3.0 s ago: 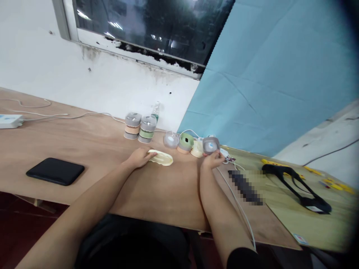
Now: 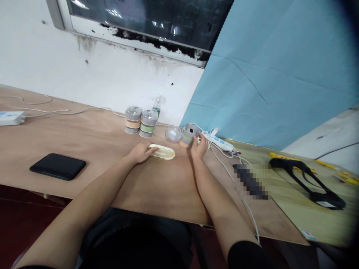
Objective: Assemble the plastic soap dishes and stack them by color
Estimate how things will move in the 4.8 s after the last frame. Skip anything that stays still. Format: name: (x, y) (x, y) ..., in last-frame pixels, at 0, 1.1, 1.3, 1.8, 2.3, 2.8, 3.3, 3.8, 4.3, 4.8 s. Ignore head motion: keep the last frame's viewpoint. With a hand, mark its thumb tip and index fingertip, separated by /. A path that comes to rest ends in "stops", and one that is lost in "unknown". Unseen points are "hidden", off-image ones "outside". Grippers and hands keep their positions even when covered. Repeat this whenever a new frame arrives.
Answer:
cream soap dish tray: (162, 152) (158, 145) (155, 144) (220, 135) (211, 138) (206, 138) stops
left hand: (157, 147)/(157, 148) (150, 138)/(152, 143) (145, 133)/(149, 139) (149, 141)/(148, 139) (151, 144)/(151, 144) (153, 146)/(153, 146) (153, 146)/(153, 146) (153, 145)/(152, 143) (154, 125)/(154, 111) (152, 130)/(156, 120)
right hand: (196, 137)/(199, 133) (178, 143)/(177, 136) (168, 148)/(162, 143) (223, 144)/(224, 142) (216, 147)/(220, 143) (207, 146)/(208, 142) (204, 145)/(202, 144) (209, 145)/(212, 143) (208, 144)/(211, 144) (214, 142)/(219, 139)

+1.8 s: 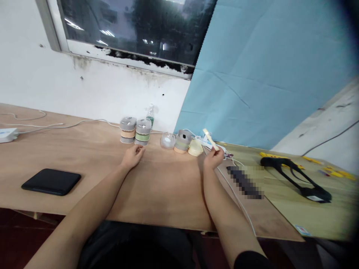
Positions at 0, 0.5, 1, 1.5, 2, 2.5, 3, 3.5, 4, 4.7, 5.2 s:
cream soap dish tray: (210, 140) (202, 142) (198, 143) stops
clear soap dish lid: (144, 123) (144, 123) (144, 123) (144, 123) (144, 123) (144, 123) (146, 124) (151, 149) (146, 151) (150, 156) (168, 139)
gray soap dish shell: (144, 128) (144, 128) (144, 128) (144, 128) (144, 128) (144, 128) (147, 127) (152, 153) (146, 154) (150, 161) (152, 162)
left hand: (144, 149)/(143, 148) (146, 152)/(146, 152) (148, 154)/(148, 154) (148, 153)/(148, 154) (148, 153)/(147, 151) (148, 134)/(147, 120) (147, 138)/(150, 129) (148, 164)/(153, 161) (147, 163)/(147, 149) (147, 169)/(148, 147) (148, 172)/(149, 149)
right hand: (214, 147)/(215, 146) (208, 150)/(212, 146) (200, 151)/(201, 146) (197, 149)/(196, 149) (202, 149)/(204, 147) (201, 148)/(204, 149) (206, 146)/(210, 143) (167, 153)/(167, 144) (157, 163)/(158, 148) (159, 160)/(158, 151) (171, 144)/(168, 146)

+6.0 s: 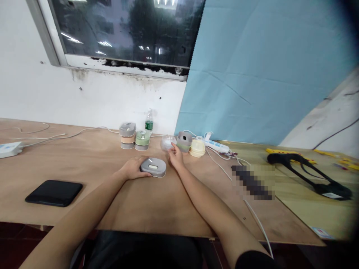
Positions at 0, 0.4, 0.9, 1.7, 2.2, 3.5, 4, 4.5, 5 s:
gray soap dish shell: (153, 167) (153, 167) (147, 159) (187, 135) stops
cream soap dish tray: hidden hidden (146, 169) (147, 163) (147, 163) (147, 164) (147, 164) (146, 159) (213, 144)
left hand: (150, 176)/(150, 158) (150, 175)/(150, 159) (144, 162)/(139, 147) (146, 167)/(144, 157) (146, 167)/(145, 158) (145, 166)/(144, 159) (146, 173)/(145, 157) (143, 163)/(142, 151) (142, 161)/(141, 154)
right hand: (169, 150)/(171, 143) (168, 151)/(171, 143) (153, 170)/(153, 156) (189, 143)/(181, 142) (188, 145)/(186, 150) (187, 144)/(197, 137) (181, 147)/(192, 137) (159, 161)/(155, 155) (224, 150)/(219, 147)

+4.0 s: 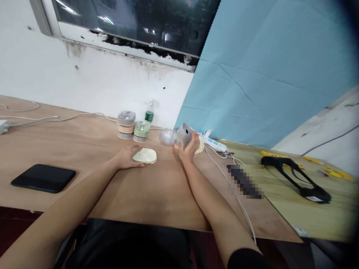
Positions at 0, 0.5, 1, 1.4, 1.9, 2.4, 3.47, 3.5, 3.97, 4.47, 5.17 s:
cream soap dish tray: (145, 155) (145, 150) (214, 141) (201, 142) stops
clear soap dish lid: (142, 126) (142, 126) (142, 126) (142, 126) (142, 126) (142, 130) (151, 155) (151, 155) (151, 145) (154, 139) (168, 136)
green soap dish shell: (142, 130) (142, 130) (142, 130) (142, 130) (142, 130) (143, 134) (151, 160) (151, 160) (149, 163) stops
left hand: (143, 165)/(142, 148) (141, 155)/(140, 142) (140, 152)/(139, 145) (141, 155)/(142, 148) (143, 140)/(145, 128) (145, 145)/(145, 135) (155, 167)/(156, 145) (155, 166)/(155, 145) (143, 143)/(143, 139) (147, 147)/(143, 136) (151, 154)/(152, 146)
right hand: (181, 141)/(193, 132) (157, 153)/(153, 148) (223, 148)/(218, 145) (210, 144)/(213, 144) (203, 145)/(206, 143) (207, 144)/(208, 142) (158, 158)/(156, 152) (159, 158)/(156, 152) (164, 153)/(160, 147) (161, 153)/(160, 151) (172, 144)/(172, 137)

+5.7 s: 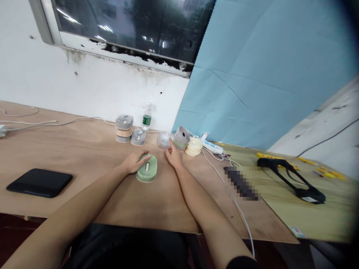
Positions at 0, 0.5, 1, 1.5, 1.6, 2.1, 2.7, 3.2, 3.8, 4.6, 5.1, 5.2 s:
green soap dish shell: (147, 167) (147, 170) (142, 163) (151, 148) (150, 148) (148, 146) (152, 144) (181, 142) (196, 132) (185, 131) stops
left hand: (149, 157)/(150, 152) (147, 159)/(150, 151) (142, 149)/(141, 146) (149, 160)/(143, 140) (149, 160)/(142, 139) (146, 155)/(139, 137) (146, 158)/(141, 138) (147, 159)/(144, 143) stops
right hand: (167, 150)/(170, 139) (160, 154)/(161, 145) (149, 176)/(147, 153) (156, 156)/(160, 148) (156, 156)/(158, 149) (156, 157)/(159, 148) (163, 151)/(164, 146) (184, 145)/(186, 144) (196, 140)/(193, 142) (188, 138)/(190, 138) (189, 139)/(195, 132) (188, 142)/(195, 135)

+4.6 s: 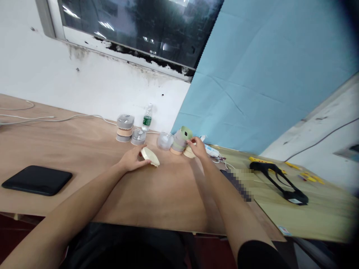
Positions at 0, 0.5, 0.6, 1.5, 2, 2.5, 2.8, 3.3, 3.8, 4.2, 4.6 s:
cream soap dish tray: (150, 156) (151, 156) (150, 156) (207, 144) (195, 145) stops
clear soap dish lid: (139, 134) (139, 134) (139, 134) (139, 134) (139, 134) (140, 133) (141, 147) (149, 156) (158, 152) (164, 140) (165, 139)
gray soap dish shell with tray: (138, 138) (138, 138) (138, 138) (138, 138) (138, 138) (140, 138) (141, 151) (149, 160) (153, 170) stops
left hand: (150, 162)/(147, 146) (150, 161)/(147, 146) (150, 160)/(146, 146) (149, 158)/(148, 153) (148, 158)/(147, 154) (144, 151)/(143, 138) (153, 161)/(156, 151) (150, 149)/(149, 147) (155, 160)/(151, 144) (152, 156)/(149, 144) (152, 156)/(150, 148)
right hand: (188, 141)/(190, 141) (189, 141)/(195, 135) (188, 145)/(194, 138) (208, 149)/(207, 150) (200, 151)/(201, 150) (185, 153)/(184, 151) (176, 156)/(174, 154) (156, 173)/(156, 154) (169, 155)/(164, 156) (167, 149)/(166, 150) (171, 143)/(163, 144)

